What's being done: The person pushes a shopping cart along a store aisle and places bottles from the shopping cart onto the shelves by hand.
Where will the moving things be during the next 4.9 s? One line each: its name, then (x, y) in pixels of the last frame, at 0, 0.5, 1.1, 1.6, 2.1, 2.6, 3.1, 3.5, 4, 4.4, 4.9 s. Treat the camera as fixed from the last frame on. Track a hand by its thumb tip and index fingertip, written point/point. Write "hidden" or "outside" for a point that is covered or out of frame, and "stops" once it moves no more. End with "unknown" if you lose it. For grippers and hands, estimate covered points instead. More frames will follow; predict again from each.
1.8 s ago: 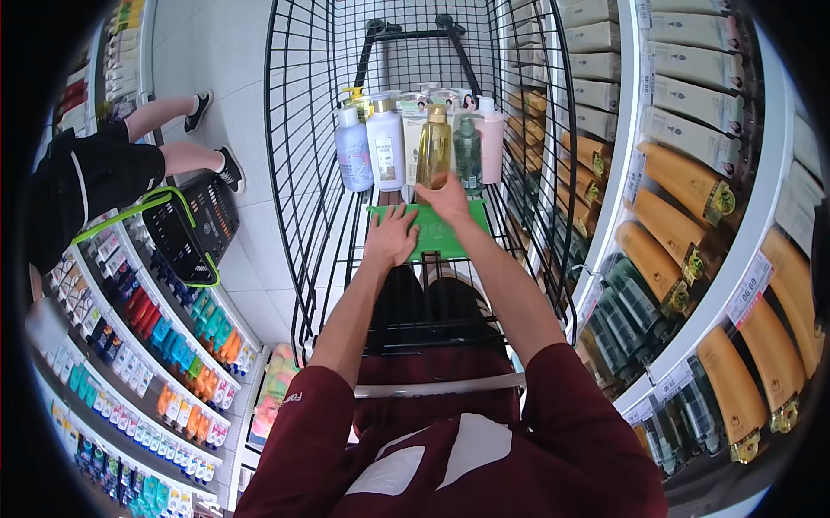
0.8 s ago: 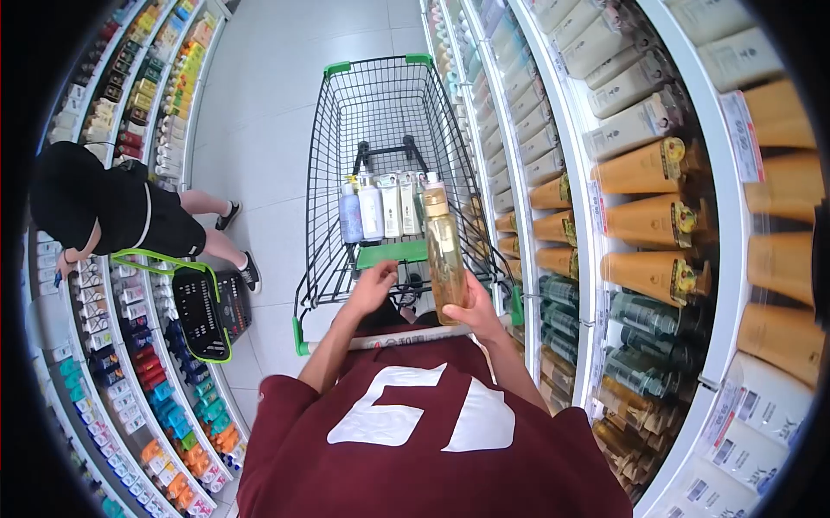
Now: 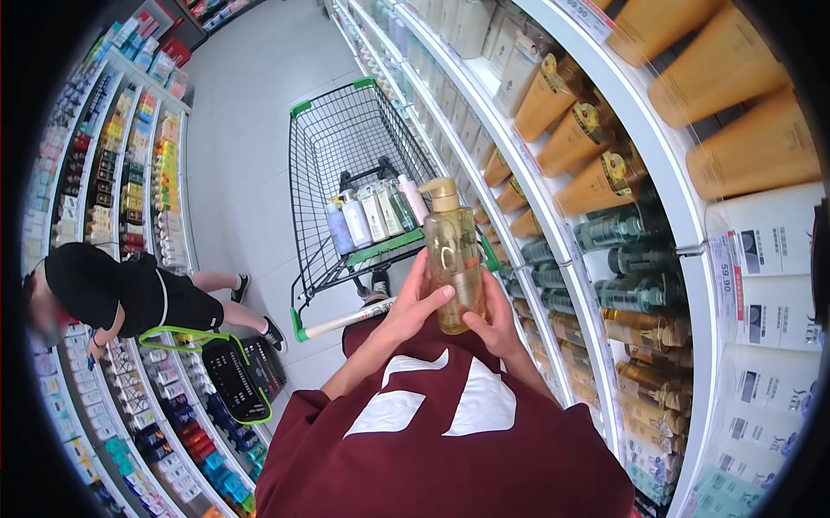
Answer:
gold pump bottle: (454, 262) (443, 270) (444, 275) (481, 271) (448, 277) (535, 360) (602, 393) (611, 372) (621, 365) stops
left hand: (451, 290)/(443, 244) (430, 276)/(445, 251) (427, 292)/(446, 260) (439, 315)/(459, 280) (464, 327)/(455, 265) (538, 375)/(574, 344) (596, 426)/(645, 398) (598, 411)/(649, 383) (606, 397)/(652, 364) (608, 387)/(657, 358) (609, 386)/(653, 362)
right hand: (463, 315)/(475, 264) (474, 316)/(474, 283) (475, 324)/(478, 286) (521, 313)/(473, 288) (505, 348)/(499, 287) (566, 374)/(587, 357) (619, 395)/(645, 416) (620, 382)/(646, 400) (623, 381)/(654, 394) (627, 380)/(661, 390) (627, 379)/(661, 387)

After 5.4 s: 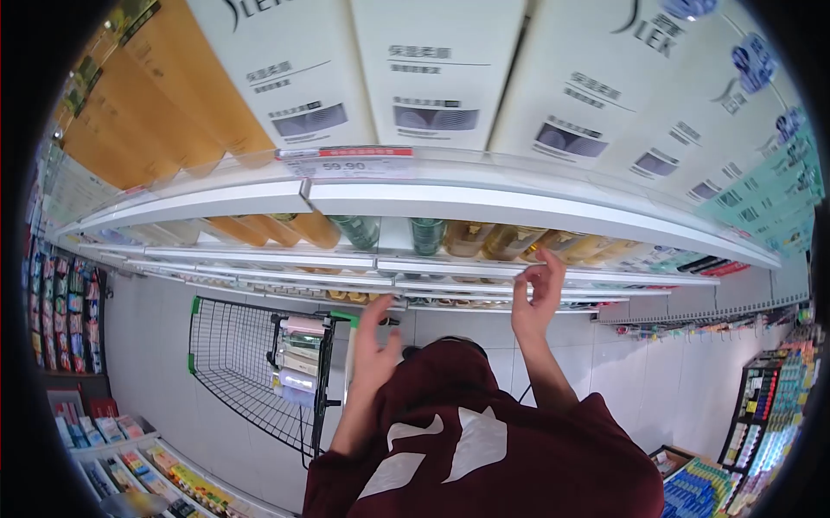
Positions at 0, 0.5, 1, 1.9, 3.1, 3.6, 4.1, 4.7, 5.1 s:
green pump bottle: (303, 339) (303, 339) (303, 339) (303, 339) (303, 339) (306, 342) (297, 346) (251, 366) (260, 395)
wire shopping cart with green trim: (276, 363) (276, 363) (271, 368) (261, 375) (265, 377) (268, 378) (266, 377) (258, 367) (258, 364)
left hand: (395, 333)/(390, 298) (329, 444)/(310, 440) (326, 442)/(310, 439) (307, 436)/(303, 434) (309, 423)/(317, 426) (313, 425)/(320, 427) (313, 426)/(320, 429) (302, 420)/(313, 423) (291, 413)/(299, 416)
right hand: (520, 279)/(540, 247) (385, 333)/(375, 326) (335, 369)/(316, 350) (323, 359)/(305, 351) (323, 354)/(311, 352) (297, 346)/(292, 329) (300, 357)/(290, 340) (247, 378)/(241, 351) (243, 404)/(243, 374)

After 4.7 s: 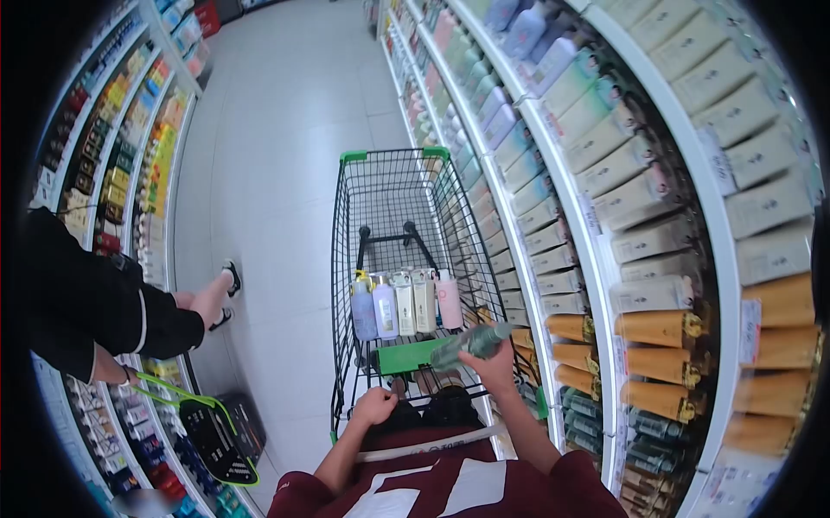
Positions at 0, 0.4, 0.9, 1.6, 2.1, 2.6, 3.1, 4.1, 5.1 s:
green pump bottle: (467, 346) (506, 435) (529, 450) (553, 450) (601, 460) (624, 460) (627, 458) (619, 458) (616, 455)
wire shopping cart with green trim: (406, 291) (406, 285) (409, 275) (414, 283) stops
left hand: (395, 398)/(392, 404) (388, 374)/(383, 379) (378, 362)/(377, 365) (538, 471)/(541, 446) (595, 462)/(598, 473) (622, 475)/(619, 466) (626, 469)/(622, 466) (623, 474)/(616, 480) (628, 476)/(624, 481)
right hand: (459, 356)/(483, 327) (505, 440)/(520, 402) (565, 448)/(563, 411) (603, 449)/(590, 413) (633, 459)/(620, 433) (657, 457)/(647, 435) (657, 456)/(645, 437) (639, 442)/(625, 442) (627, 431)/(614, 444)

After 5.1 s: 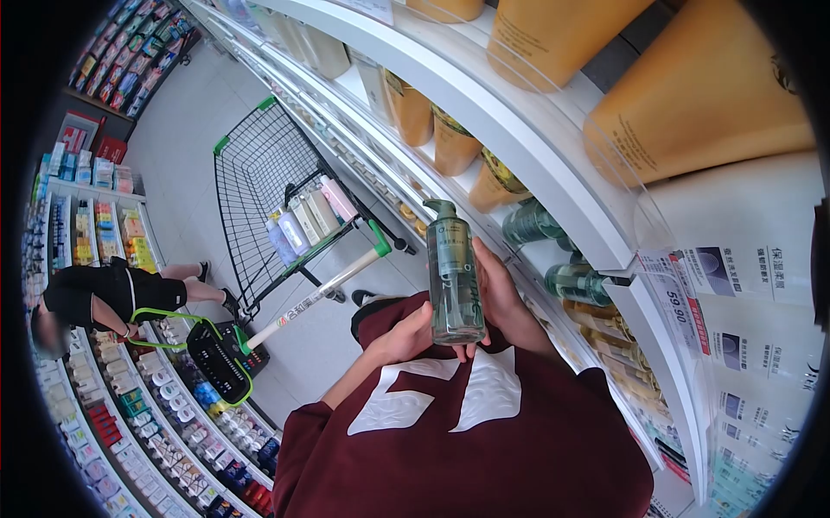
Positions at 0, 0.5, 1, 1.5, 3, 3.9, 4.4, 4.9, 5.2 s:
green pump bottle: (454, 276) (454, 280) (456, 288) (450, 286) (514, 299) (556, 280) (559, 272) (558, 264) (559, 264)
left hand: (423, 299)/(479, 316) (423, 311)/(480, 314) (424, 317)/(483, 318) (412, 298)/(481, 314) (508, 316)/(516, 259) (532, 294)/(550, 251) (537, 288)/(548, 240) (541, 284)/(549, 233) (541, 279)/(548, 233)
right hand: (476, 239)/(456, 263) (472, 242)/(445, 254) (476, 243)/(442, 260) (467, 240)/(438, 252) (497, 318)/(523, 279) (549, 301)/(579, 283) (564, 286)/(580, 278) (562, 272)/(578, 269) (573, 268)/(587, 264)

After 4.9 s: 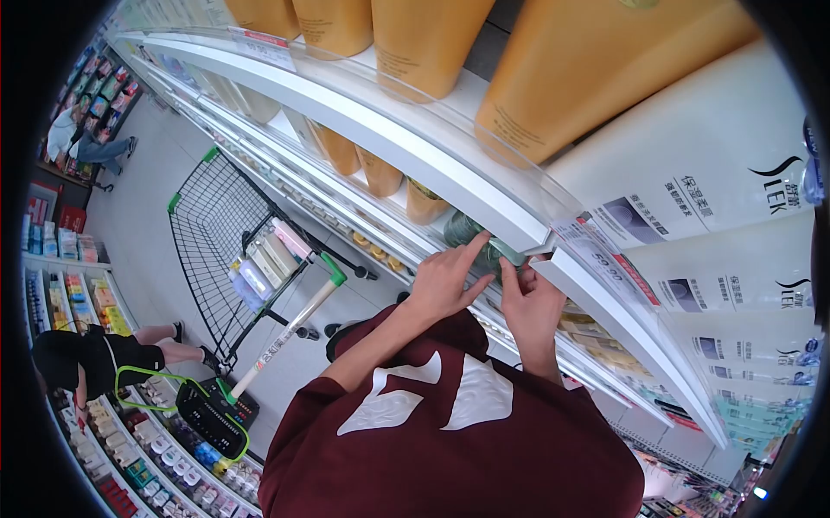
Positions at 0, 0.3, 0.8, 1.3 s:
right hand: (502, 264)/(519, 257) (513, 257)/(526, 250) (525, 258)/(530, 253) (535, 261)/(534, 266)

